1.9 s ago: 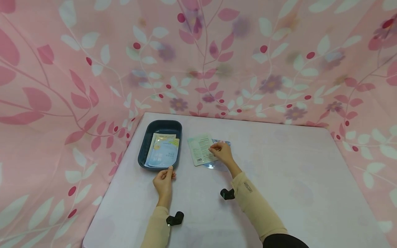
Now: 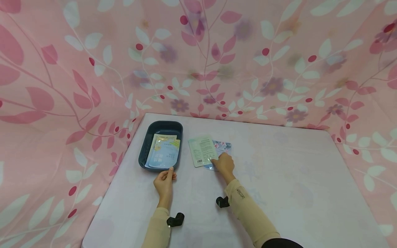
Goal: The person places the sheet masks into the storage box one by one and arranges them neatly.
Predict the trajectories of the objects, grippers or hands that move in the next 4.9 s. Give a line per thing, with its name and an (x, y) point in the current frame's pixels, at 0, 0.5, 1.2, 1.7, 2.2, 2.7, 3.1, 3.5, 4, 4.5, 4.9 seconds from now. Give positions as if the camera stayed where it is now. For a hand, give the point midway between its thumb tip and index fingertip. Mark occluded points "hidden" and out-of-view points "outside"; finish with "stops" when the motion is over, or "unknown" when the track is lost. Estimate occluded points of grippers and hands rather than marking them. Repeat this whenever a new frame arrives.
pale green sheet mask packet: (203, 150) (202, 151) (205, 146) (205, 148) (197, 142) (184, 138) (169, 139) (165, 146) (176, 143) stops
right hand: (214, 161) (213, 160) (213, 149) (209, 141) (200, 135) (187, 131) (171, 132) (165, 139) (177, 145) (175, 151) (177, 152)

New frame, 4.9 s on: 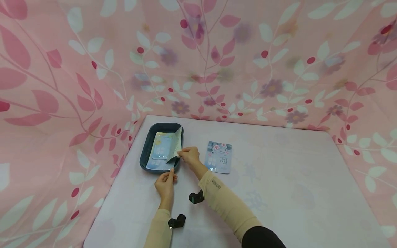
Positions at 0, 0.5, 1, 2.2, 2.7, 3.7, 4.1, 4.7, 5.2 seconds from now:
pale green sheet mask packet: (175, 146) (176, 145) (172, 147) (170, 149) (165, 152) stops
right hand: (177, 154) (179, 151) (173, 155) (173, 160) (174, 159) (209, 156) (225, 165) (229, 172) (226, 171)

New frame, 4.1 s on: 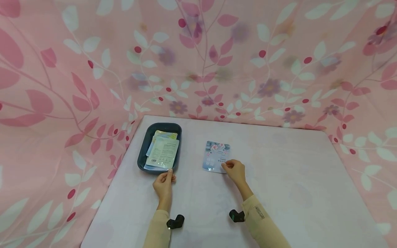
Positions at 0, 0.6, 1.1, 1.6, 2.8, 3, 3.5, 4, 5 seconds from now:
blue floral sheet mask packet: (216, 157) (216, 157) (216, 157) (215, 156) (212, 153) (210, 147) (196, 142) (180, 143) (159, 143)
right hand: (223, 165) (227, 172) (224, 171) (224, 168) (216, 150) (213, 147) (198, 139) (182, 138) (160, 139)

